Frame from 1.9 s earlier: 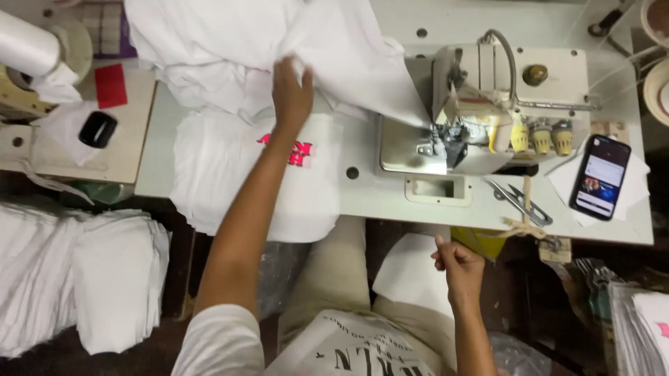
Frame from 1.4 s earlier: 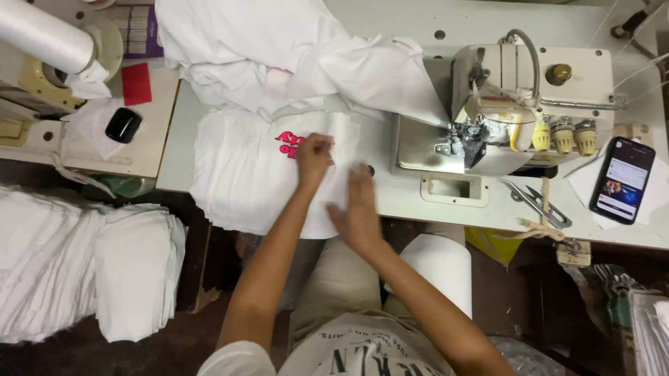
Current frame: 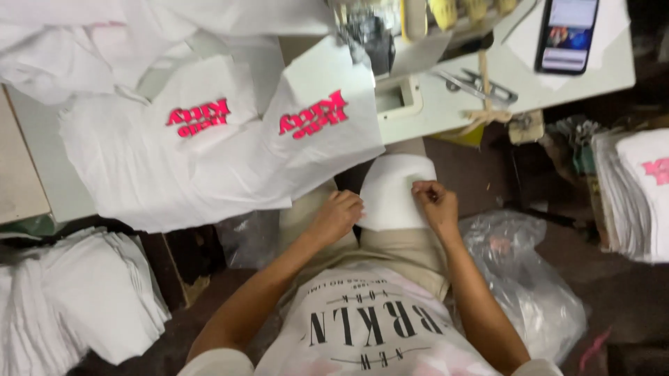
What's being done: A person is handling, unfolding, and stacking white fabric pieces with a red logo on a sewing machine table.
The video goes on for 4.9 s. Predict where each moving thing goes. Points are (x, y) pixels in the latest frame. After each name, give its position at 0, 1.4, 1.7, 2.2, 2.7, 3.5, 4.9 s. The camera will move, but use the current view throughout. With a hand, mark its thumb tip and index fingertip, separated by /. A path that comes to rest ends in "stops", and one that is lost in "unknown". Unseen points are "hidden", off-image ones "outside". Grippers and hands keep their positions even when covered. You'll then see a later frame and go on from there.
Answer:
white fabric panel with red logo: (293, 141) (293, 141) (294, 151) (296, 161) (278, 283) (217, 227) (309, 113)
plain white fabric piece: (397, 192) (334, 234) (327, 178) (331, 142) (308, 257) (293, 199) (334, 106)
left hand: (363, 212)/(362, 209) (297, 151)/(295, 152) (336, 47)/(326, 51) (326, 78)/(325, 86) (172, 181)/(165, 187) (171, 27)/(196, 36) (290, 134)/(271, 114)
right hand: (416, 191)/(416, 188) (399, 255)/(396, 251) (380, 163)/(380, 159) (370, 169)/(365, 167) (410, 225)/(409, 216) (399, 251)/(429, 233) (359, 109)/(360, 109)

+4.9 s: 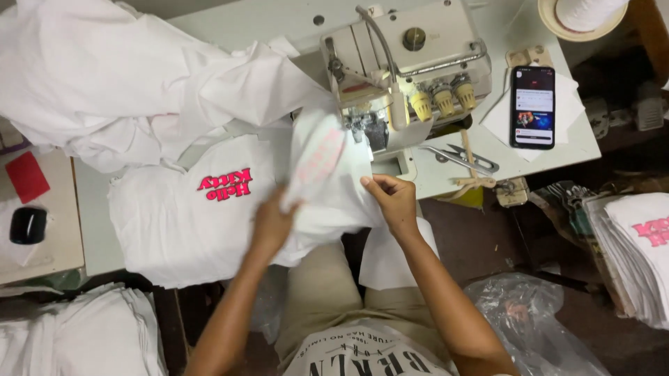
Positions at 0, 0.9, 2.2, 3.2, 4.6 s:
white fabric panel with red logo: (319, 183) (280, 117) (267, 86) stops
plain white fabric piece: (340, 178) (337, 140) hidden hidden hidden
white fabric panel with red logo: (193, 214) (193, 214) (193, 214) (193, 226) (315, 219)
left hand: (303, 199)/(287, 183) (328, 102)/(313, 74) (271, 161)/(266, 164) (237, 183)/(233, 176) (354, 226)/(355, 216)
right hand: (361, 179)/(363, 178) (364, 158)/(366, 174) (349, 233)/(354, 245) (259, 226)/(261, 184) (407, 247)/(408, 245)

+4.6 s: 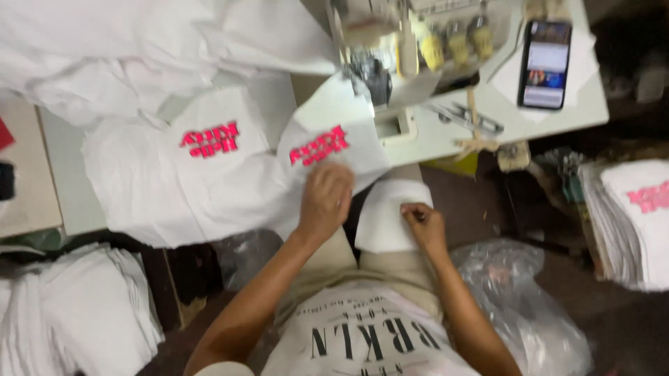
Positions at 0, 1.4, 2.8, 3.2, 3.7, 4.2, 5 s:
white fabric panel with red logo: (298, 167) (298, 167) (309, 242) (256, 232) (311, 152) (307, 155) (298, 124)
plain white fabric piece: (392, 216) (358, 252) (336, 243) (300, 234) (345, 137) (369, 131) (337, 137)
left hand: (351, 186)/(352, 176) (304, 195)/(310, 188) (228, 197)/(222, 189) (177, 209)/(182, 210) (336, 81)/(331, 77) (370, 109)/(366, 90) (248, 112)/(217, 72)
right hand: (403, 210)/(403, 208) (429, 271)/(426, 261) (425, 246)/(429, 243) (400, 264)/(405, 248) (383, 168)/(397, 148) (392, 134)/(395, 130) (366, 160)/(368, 160)

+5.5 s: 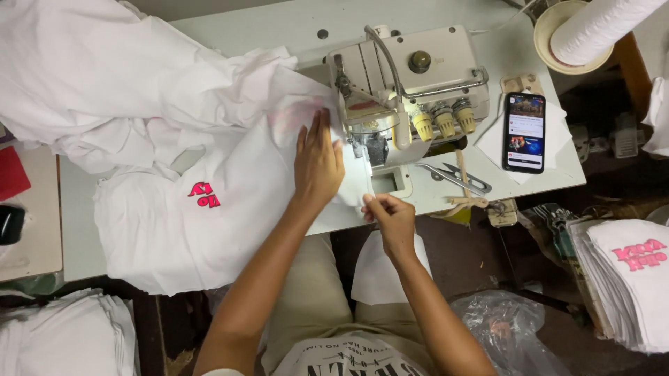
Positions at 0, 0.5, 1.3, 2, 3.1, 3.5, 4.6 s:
white fabric panel with red logo: (287, 146) (283, 116) (276, 103) stops
plain white fabric piece: (350, 178) (321, 136) hidden hidden hidden hidden hidden
white fabric panel with red logo: (172, 225) (172, 225) (172, 225) (190, 230) (295, 215) stops
plain white fabric piece: (382, 272) (382, 272) (382, 272) (382, 272) (393, 268) (393, 267) (327, 279)
left hand: (338, 142)/(325, 114) (295, 105)/(272, 93) (268, 183)/(257, 162) (125, 222)/(128, 228) (362, 279)/(364, 278) (361, 292)/(358, 294) (341, 180)/(326, 175)
right hand: (365, 196)/(364, 201) (371, 182)/(375, 205) (367, 240)/(374, 264) (206, 272)/(205, 270) (410, 253)/(411, 248) (399, 281)/(396, 274) (396, 298)/(396, 290)

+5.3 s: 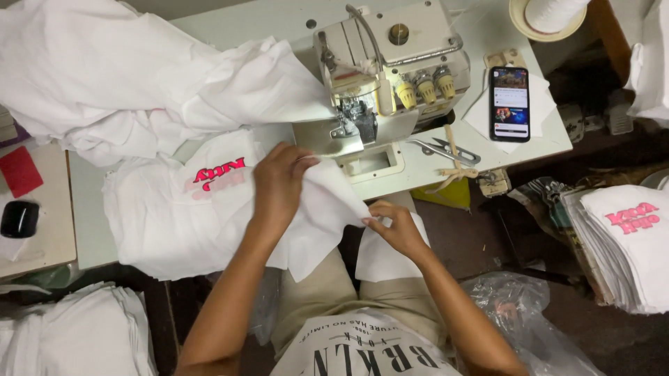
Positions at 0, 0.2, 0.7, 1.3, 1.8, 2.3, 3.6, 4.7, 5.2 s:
white fabric panel with red logo: (308, 214) (295, 236) (276, 241) (308, 190) (301, 193) (316, 169) (281, 109) (240, 96) (240, 96)
plain white fabric piece: (329, 204) (314, 239) (274, 254) (339, 167) (357, 164) (341, 163) (315, 119) hidden hidden
white fabric panel with red logo: (188, 204) (188, 204) (188, 204) (188, 204) (188, 204) (188, 204) (188, 204) (189, 212) (187, 220)
left hand: (317, 157)/(312, 159) (235, 206)/(241, 212) (156, 210)/(168, 214) (332, 133)/(329, 135) (354, 146)/(348, 135) (322, 198)/(295, 181) (285, 98)/(260, 84) (256, 154)/(249, 160) (209, 204)/(216, 202)
right hand: (363, 222)/(362, 218) (378, 260)/(381, 252) (372, 256)/(384, 259) (359, 180)/(368, 169) (375, 178)/(379, 173) (355, 163)/(360, 161) (365, 164)/(366, 180) (384, 176)/(381, 190) (295, 219)/(294, 205)

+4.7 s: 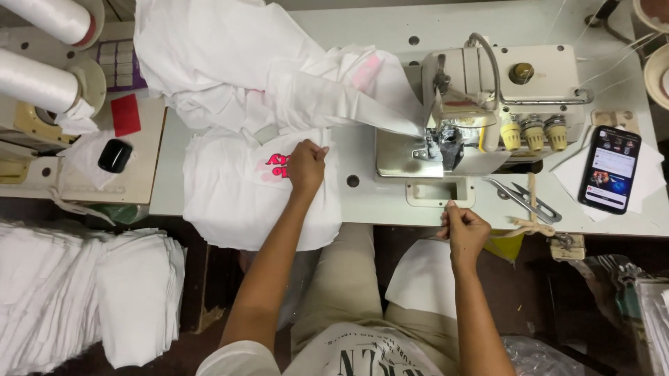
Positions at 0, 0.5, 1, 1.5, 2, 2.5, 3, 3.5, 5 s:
white fabric panel with red logo: (261, 188) (259, 194) (258, 194) (261, 194) (261, 189) (263, 188) (268, 188) (344, 208) (357, 197)
plain white fabric piece: (421, 280) (421, 280) (421, 280) (421, 280) (421, 280) (421, 280) (421, 280) (421, 280) (444, 272)
left hand: (326, 150)/(318, 154) (273, 184)/(280, 184) (269, 203)/(274, 204) (241, 226)/(249, 224) (240, 225)/(243, 228) (230, 173)/(233, 169) (240, 166)/(240, 165) (405, 126)/(389, 134) (397, 272)/(399, 274)
right hand: (450, 204)/(443, 217) (351, 221)/(354, 208) (293, 181)/(299, 164) (324, 159)/(329, 133) (289, 232)/(283, 214) (292, 215)/(290, 211) (285, 221)/(288, 217) (401, 241)/(412, 227) (428, 296)/(428, 286)

